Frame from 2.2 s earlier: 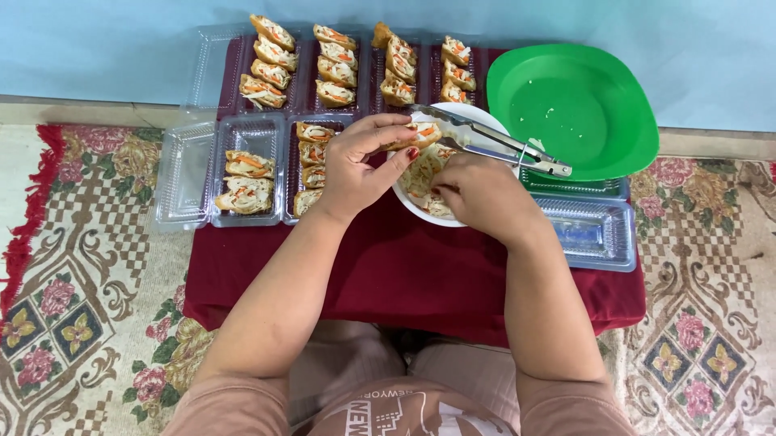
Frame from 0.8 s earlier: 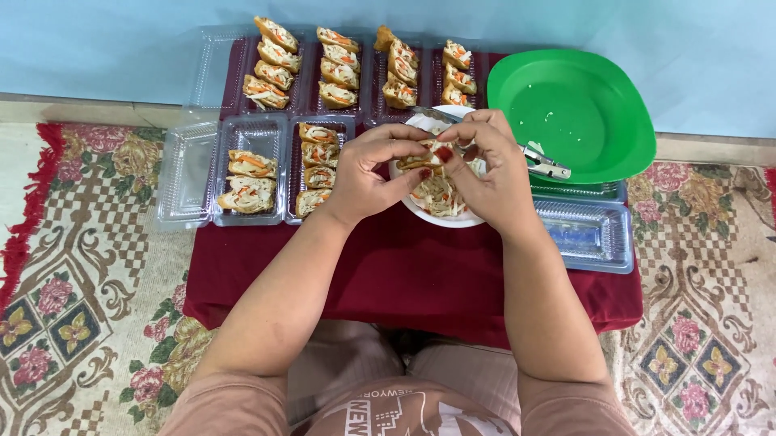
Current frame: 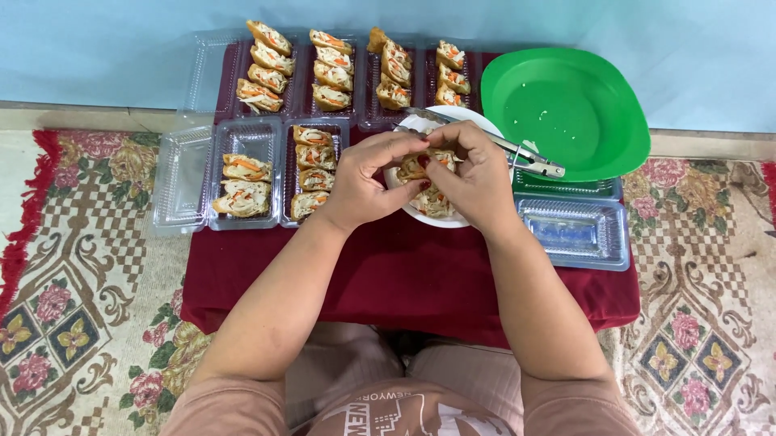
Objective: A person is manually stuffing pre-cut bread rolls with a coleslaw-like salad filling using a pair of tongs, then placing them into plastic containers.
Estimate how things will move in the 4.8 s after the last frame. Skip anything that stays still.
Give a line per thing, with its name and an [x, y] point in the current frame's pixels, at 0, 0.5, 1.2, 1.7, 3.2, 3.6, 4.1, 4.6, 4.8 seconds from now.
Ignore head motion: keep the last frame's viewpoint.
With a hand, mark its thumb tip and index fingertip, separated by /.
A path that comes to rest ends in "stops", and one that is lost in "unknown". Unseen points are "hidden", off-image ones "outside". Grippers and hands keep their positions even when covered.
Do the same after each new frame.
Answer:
stuffed golden bread roll: [423, 165] [414, 158] [407, 141] stops
metal tongs: [497, 143] [497, 143] [497, 143] [481, 138] [474, 132] stops
left hand: [430, 177]/[428, 146] [425, 171]/[414, 146] [409, 154]/[404, 140] [413, 153]/[405, 127] [407, 151]/[404, 121] stops
right hand: [428, 156]/[430, 140] [434, 146]/[427, 142] [446, 152]/[443, 155] [447, 177]/[447, 179] [449, 156]/[442, 151] [450, 143]/[448, 143] [435, 178]/[440, 179] [440, 170]/[440, 168] [447, 159]/[443, 156]

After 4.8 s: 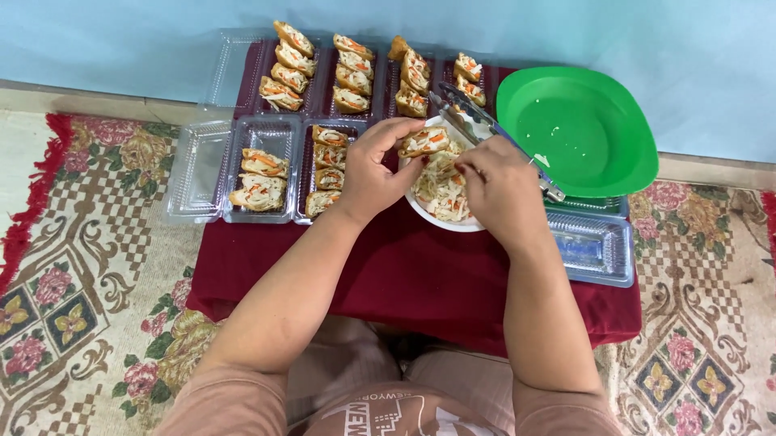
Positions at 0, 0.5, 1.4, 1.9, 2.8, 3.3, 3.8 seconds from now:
stuffed golden bread roll: [424, 142] [432, 152] [430, 149] [429, 154] [427, 154] [456, 142] [439, 152]
left hand: [425, 155]/[424, 125] [432, 168]/[435, 137] [433, 160]/[424, 151] [435, 169]/[428, 140] [437, 171]/[430, 134] [409, 128]/[406, 140] [421, 155]/[426, 120]
right hand: [462, 165]/[458, 163] [447, 163]/[441, 165] [449, 163]/[440, 135] [446, 160]/[438, 152] [446, 163]/[434, 151] [467, 154]/[482, 120] [449, 159]/[452, 133]

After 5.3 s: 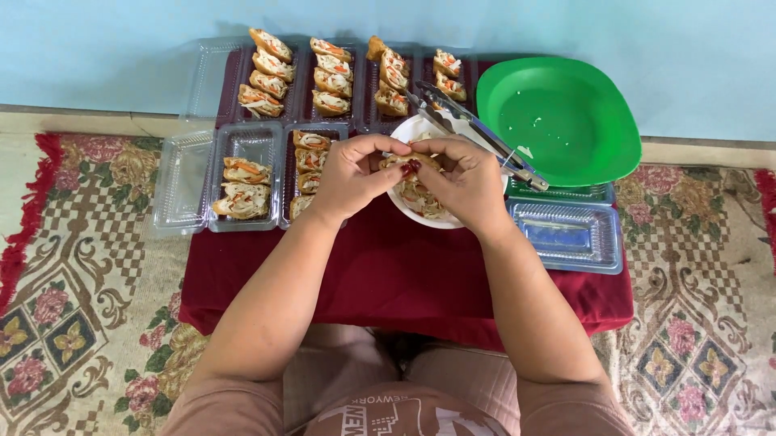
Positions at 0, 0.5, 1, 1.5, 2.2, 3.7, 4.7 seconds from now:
left hand: [404, 173]/[405, 154] [404, 153]/[407, 143] [403, 177]/[417, 149] [395, 169]/[408, 151] stops
right hand: [419, 163]/[418, 145] [416, 172]/[416, 140] [420, 168]/[419, 146] [423, 170]/[412, 144] [427, 164]/[413, 147] [426, 182]/[415, 146] [424, 173]/[413, 146]

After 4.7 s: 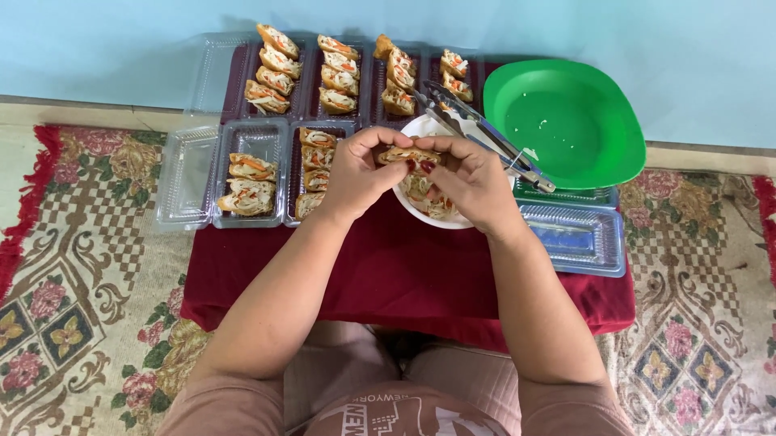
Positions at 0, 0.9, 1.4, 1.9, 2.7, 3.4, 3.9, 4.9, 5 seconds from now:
left hand: [409, 169]/[412, 144] [409, 159]/[411, 143] [415, 176]/[419, 138] [412, 169]/[412, 130] stops
right hand: [432, 172]/[420, 145] [424, 167]/[421, 146] [432, 161]/[429, 140] [452, 143]/[437, 127] [425, 166]/[427, 131] [433, 153]/[433, 142] [434, 151]/[428, 144] [443, 151]/[435, 147] [442, 150]/[433, 147]

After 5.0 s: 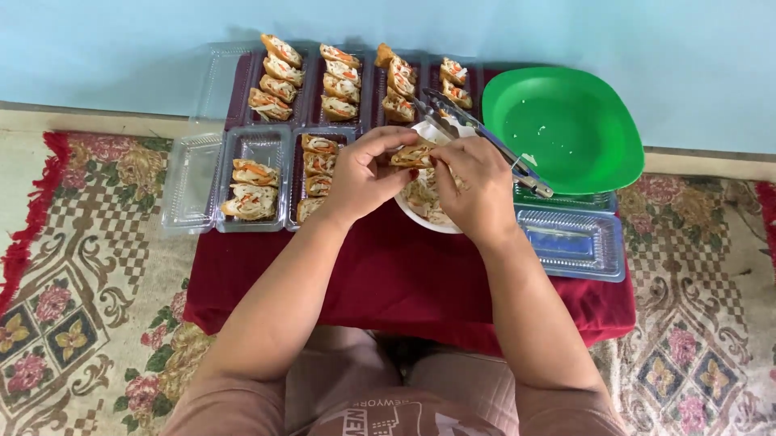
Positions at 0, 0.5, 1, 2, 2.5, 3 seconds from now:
stuffed golden bread roll: [413, 155] [411, 158] [414, 150] [406, 152] [406, 162] [412, 172]
left hand: [414, 174]/[415, 138] [415, 175]/[417, 136] [413, 177]/[409, 133] [406, 153]/[403, 134] [406, 168]/[409, 141] [414, 189]/[422, 153]
right hand: [441, 156]/[432, 153] [439, 160]/[426, 159] [457, 149]/[437, 135] [423, 167]/[423, 140] [420, 183]/[417, 151] [427, 182]/[422, 162]

